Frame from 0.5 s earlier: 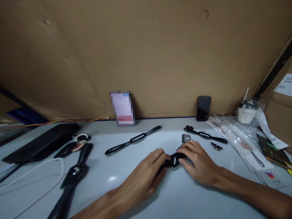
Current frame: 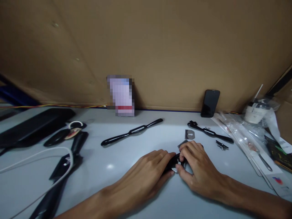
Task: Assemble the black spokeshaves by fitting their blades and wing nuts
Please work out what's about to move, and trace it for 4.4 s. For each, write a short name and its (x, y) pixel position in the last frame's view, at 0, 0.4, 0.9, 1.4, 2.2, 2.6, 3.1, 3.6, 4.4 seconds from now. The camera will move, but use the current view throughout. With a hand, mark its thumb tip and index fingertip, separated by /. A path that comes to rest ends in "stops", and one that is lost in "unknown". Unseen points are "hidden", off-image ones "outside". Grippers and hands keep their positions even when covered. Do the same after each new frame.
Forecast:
right hand: (179, 164)/(179, 165) (192, 160)/(184, 164) (193, 164)/(185, 171) (192, 164)/(184, 164) (183, 166)/(175, 148) (187, 161)/(179, 162) (179, 170)/(172, 165) (178, 173)/(178, 173) (184, 183)/(178, 180)

